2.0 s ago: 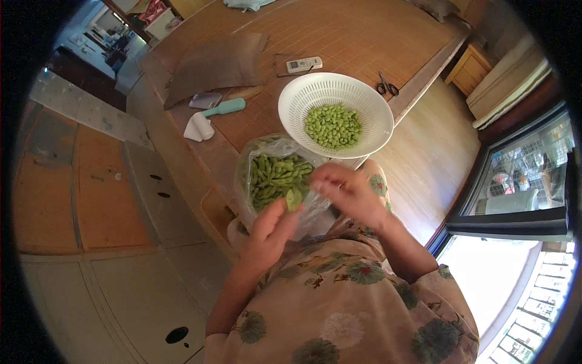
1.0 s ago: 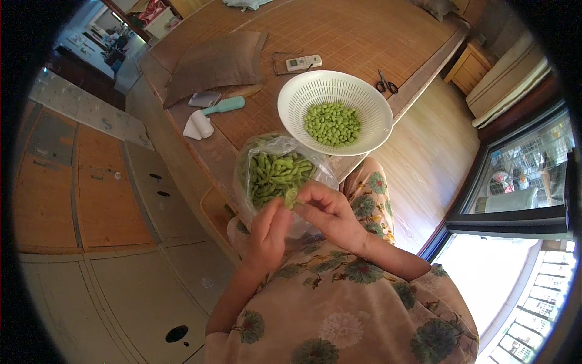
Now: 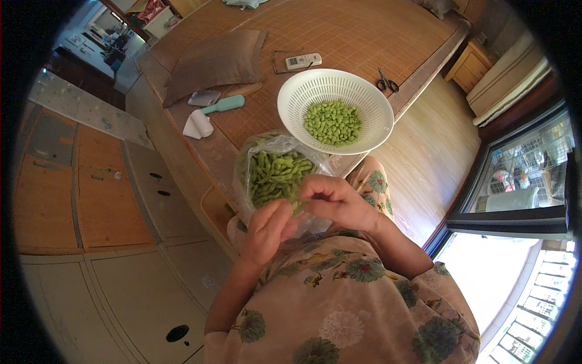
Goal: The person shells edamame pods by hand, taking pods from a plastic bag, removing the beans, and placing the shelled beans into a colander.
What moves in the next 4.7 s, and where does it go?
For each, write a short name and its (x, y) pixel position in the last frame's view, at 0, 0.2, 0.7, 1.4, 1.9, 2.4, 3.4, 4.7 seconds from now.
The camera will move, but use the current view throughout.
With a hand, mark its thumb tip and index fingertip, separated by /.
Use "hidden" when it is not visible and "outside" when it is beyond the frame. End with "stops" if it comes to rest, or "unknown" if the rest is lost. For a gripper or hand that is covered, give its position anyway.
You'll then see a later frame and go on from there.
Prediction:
green edamame pod: (296, 207) (297, 205) (297, 205) (297, 204) (297, 197) (244, 198) hidden hidden
left hand: (284, 204)/(296, 217) (287, 205)/(301, 216) (289, 205)/(301, 211) (288, 206)/(298, 214) (291, 205)/(299, 216) (244, 210)/(253, 209) (275, 202)/(274, 192) (294, 225)/(298, 216)
right hand: (307, 210)/(308, 206) (308, 207)/(308, 206) (306, 206)/(299, 196) (301, 214)/(301, 200) (308, 204)/(307, 196) (350, 132)/(349, 125) (321, 195)/(320, 190) (299, 220)/(291, 217)

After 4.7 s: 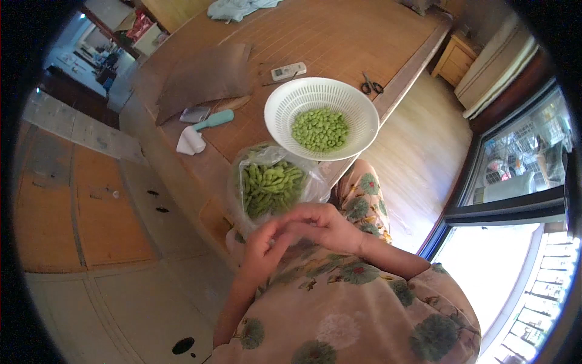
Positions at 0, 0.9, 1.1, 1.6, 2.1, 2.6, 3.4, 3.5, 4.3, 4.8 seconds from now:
green edamame pod: hidden (300, 238) (305, 245) (314, 253) (305, 239) (294, 222) (288, 216) (289, 215) (297, 223) (302, 227)
left hand: (287, 233)/(290, 224) (300, 248)/(296, 246) (305, 253)/(298, 253) (314, 261)/(305, 261) (302, 250)/(295, 251) (287, 228)/(289, 224) (281, 216)/(293, 230) (283, 216)/(291, 230) (290, 226)/(289, 242) (299, 231)/(309, 233)
right hand: (291, 227)/(283, 225) (307, 242)/(303, 243) (311, 249)/(307, 249) (319, 256)/(316, 259) (307, 244)/(304, 243) (299, 223)/(295, 223) (296, 216)/(291, 216) (293, 219)/(292, 215) (302, 227)/(296, 220) (329, 146)/(322, 129)

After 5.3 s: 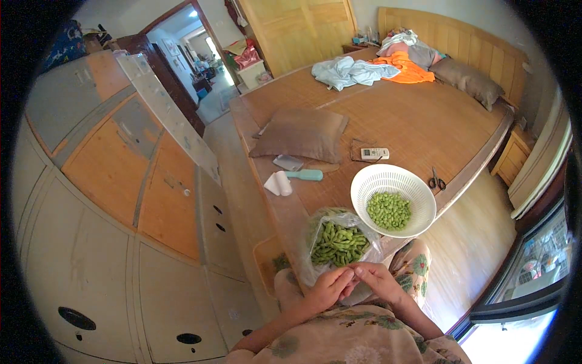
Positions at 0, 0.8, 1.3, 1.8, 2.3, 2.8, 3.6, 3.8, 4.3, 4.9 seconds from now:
left hand: (352, 273)/(356, 280) (351, 281)/(353, 291) (348, 277)/(350, 286) (346, 274)/(348, 285) (351, 278)/(352, 286) (349, 272)/(348, 283) (348, 274)/(347, 285) (341, 275)/(340, 285) (274, 267)/(277, 275) (283, 265)/(281, 260)
right hand: (358, 271)/(347, 272) (358, 273)/(350, 275) (356, 275)/(356, 270) (354, 282)/(353, 270) (355, 281)/(356, 272) (353, 278)/(355, 270) (362, 268)/(362, 262) (390, 233)/(389, 225) (399, 217)/(400, 215) outside

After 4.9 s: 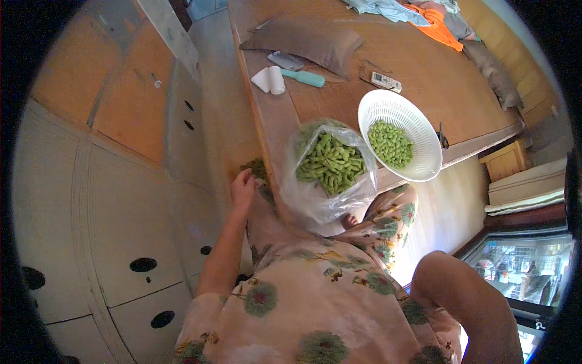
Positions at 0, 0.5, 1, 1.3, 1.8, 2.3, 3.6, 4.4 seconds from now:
left hand: (251, 176)/(250, 171) (260, 174)/(262, 166) (309, 186)/(313, 179) (316, 192)/(320, 186) (318, 195)/(322, 189) (318, 195)/(321, 191) (310, 160)/(311, 160) (313, 191)/(318, 184)
right hand: (417, 349)/(414, 351) (374, 327)/(364, 323) (376, 320)/(364, 315) (363, 261)/(353, 247) (393, 301)/(384, 292) (453, 326)/(461, 325) (342, 222)/(339, 217) (345, 193)/(338, 193)

